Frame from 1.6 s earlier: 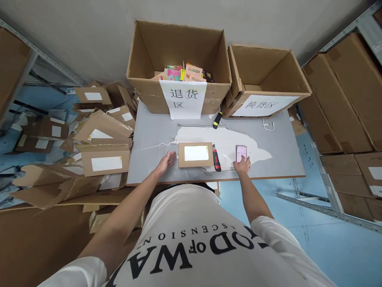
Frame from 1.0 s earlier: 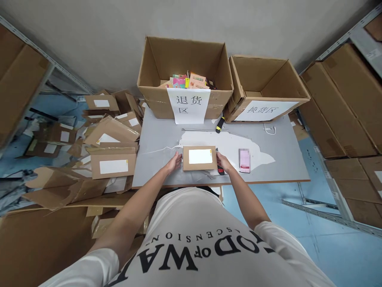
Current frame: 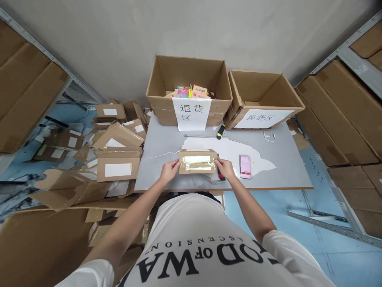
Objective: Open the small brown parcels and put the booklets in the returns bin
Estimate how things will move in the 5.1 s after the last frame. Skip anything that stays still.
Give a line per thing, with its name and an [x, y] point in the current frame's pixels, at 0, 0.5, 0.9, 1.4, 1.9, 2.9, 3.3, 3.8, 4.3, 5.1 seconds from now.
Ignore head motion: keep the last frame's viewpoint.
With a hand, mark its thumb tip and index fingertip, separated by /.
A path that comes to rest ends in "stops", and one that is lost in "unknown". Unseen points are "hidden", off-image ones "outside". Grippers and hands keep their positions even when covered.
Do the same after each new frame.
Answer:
red and black utility knife: [220, 170] [220, 170] [220, 170] [220, 170] [220, 170] [220, 170] [220, 170] [220, 170] [220, 170] [219, 161]
left hand: [180, 163]/[181, 160] [184, 166]/[182, 161] [180, 168]/[181, 163] [183, 172]/[184, 168] [181, 166]/[180, 161] [184, 176]/[181, 168] [184, 172]/[183, 168] [182, 164]/[181, 158] [183, 164]/[181, 159] [192, 174]/[195, 165]
right hand: [215, 161]/[213, 161] [214, 161]/[212, 164] [214, 171]/[214, 165] [211, 172]/[210, 167] [213, 162]/[212, 163] [210, 178]/[212, 166] [210, 173]/[210, 166] [212, 160]/[211, 163] [210, 159]/[210, 162] [218, 173]/[222, 168]

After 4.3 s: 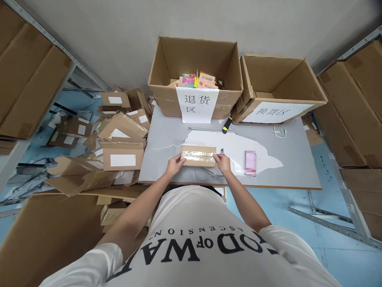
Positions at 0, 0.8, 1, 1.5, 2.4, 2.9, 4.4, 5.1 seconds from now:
red and black utility knife: [222, 151] [223, 158] [223, 158] [208, 142] [166, 150] [182, 146] [229, 157] [221, 156]
left hand: [186, 159]/[184, 152] [195, 170]/[198, 160] [196, 173]/[199, 162] [193, 173]/[198, 161] [191, 173]/[197, 161] [190, 174]/[197, 161] [193, 168]/[195, 152] [191, 161]/[194, 139]
right hand: [214, 155]/[213, 157] [221, 168]/[226, 164] [221, 167]/[225, 162] [222, 153]/[221, 142] [200, 156]/[190, 151] [204, 154]/[195, 151] [238, 165]/[235, 157] [228, 163]/[228, 155]

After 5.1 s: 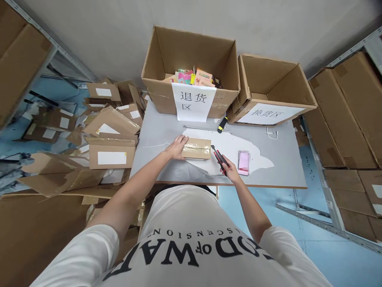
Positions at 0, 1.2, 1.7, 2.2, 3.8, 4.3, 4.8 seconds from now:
red and black utility knife: [219, 159] [222, 171] [227, 166] [216, 140] hidden hidden [213, 152]
left hand: [186, 160]/[190, 138] [191, 160]/[190, 138] [191, 163]/[189, 138] [187, 159]/[181, 156] [172, 160]/[179, 168] [167, 161]/[187, 162] [174, 146]/[172, 142]
right hand: [222, 163]/[222, 155] [226, 175]/[222, 168] [230, 171]/[230, 163] [216, 146]/[217, 142] unknown

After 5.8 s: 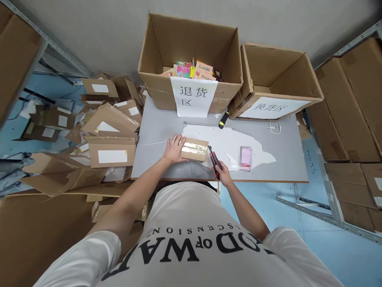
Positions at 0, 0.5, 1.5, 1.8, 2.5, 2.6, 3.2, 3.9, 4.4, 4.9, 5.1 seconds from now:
red and black utility knife: [215, 161] [215, 159] [224, 170] [226, 160] [218, 155] [218, 155] [214, 152] stops
left hand: [189, 161]/[186, 138] [190, 160]/[186, 138] [190, 160]/[186, 137] [190, 160]/[184, 138] [186, 169]/[187, 153] [186, 169]/[187, 153] [187, 170]/[187, 153] [187, 171]/[187, 154] [185, 171]/[187, 155] [171, 157]/[177, 140] [172, 155]/[178, 140]
right hand: [215, 164]/[214, 162] [218, 163]/[216, 163] [227, 172]/[225, 171] [227, 166]/[228, 159] [217, 165]/[221, 156] [217, 164]/[221, 155] [198, 151]/[196, 140] [196, 144]/[195, 140] [199, 134]/[203, 132] [194, 159]/[193, 147] [198, 157]/[195, 153]

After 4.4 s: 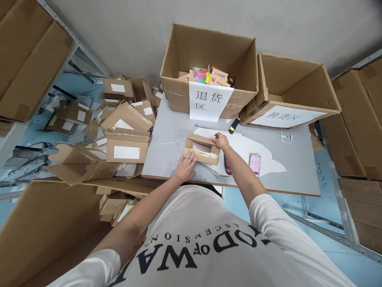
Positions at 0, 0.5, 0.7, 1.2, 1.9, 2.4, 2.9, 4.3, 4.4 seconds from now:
left hand: [194, 172]/[198, 156] [182, 158]/[189, 141] [183, 156]/[189, 142] [183, 154]/[189, 142] [201, 156]/[198, 155] [195, 164]/[187, 141] [195, 165]/[186, 141] [198, 163]/[190, 143] [198, 163]/[189, 142]
right hand: [210, 137]/[214, 135] [204, 161]/[204, 149] [208, 159]/[205, 155] [209, 170]/[203, 162] [207, 151]/[205, 153] [211, 163]/[222, 144] [212, 160]/[222, 144] [203, 150]/[203, 146] [204, 149]/[202, 146]

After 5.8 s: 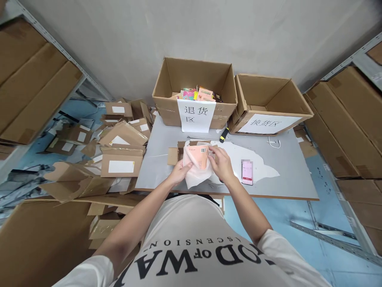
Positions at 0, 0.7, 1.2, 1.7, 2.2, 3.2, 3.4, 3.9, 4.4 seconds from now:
white foam wrapping sleeve: [196, 167] [189, 164] [166, 150] [157, 157] stops
pink booklet with picture cover: [198, 157] [194, 160] [201, 144] [204, 137] [195, 147] [201, 155] [201, 161] [202, 163] [195, 165]
left hand: [193, 164]/[196, 159] [184, 159]/[187, 162] [153, 142]/[151, 141] [165, 135]/[167, 132] [189, 151]/[192, 144] [168, 145]/[190, 150] [174, 149]/[195, 152] [176, 149]/[198, 156] [166, 147]/[187, 153]
right hand: [209, 157]/[207, 148] [201, 153]/[205, 155] [214, 138]/[214, 140] [218, 137]/[217, 137] [206, 161]/[209, 147] [210, 161]/[210, 155] [206, 160]/[201, 156] [206, 158]/[199, 156] [205, 160]/[204, 158]

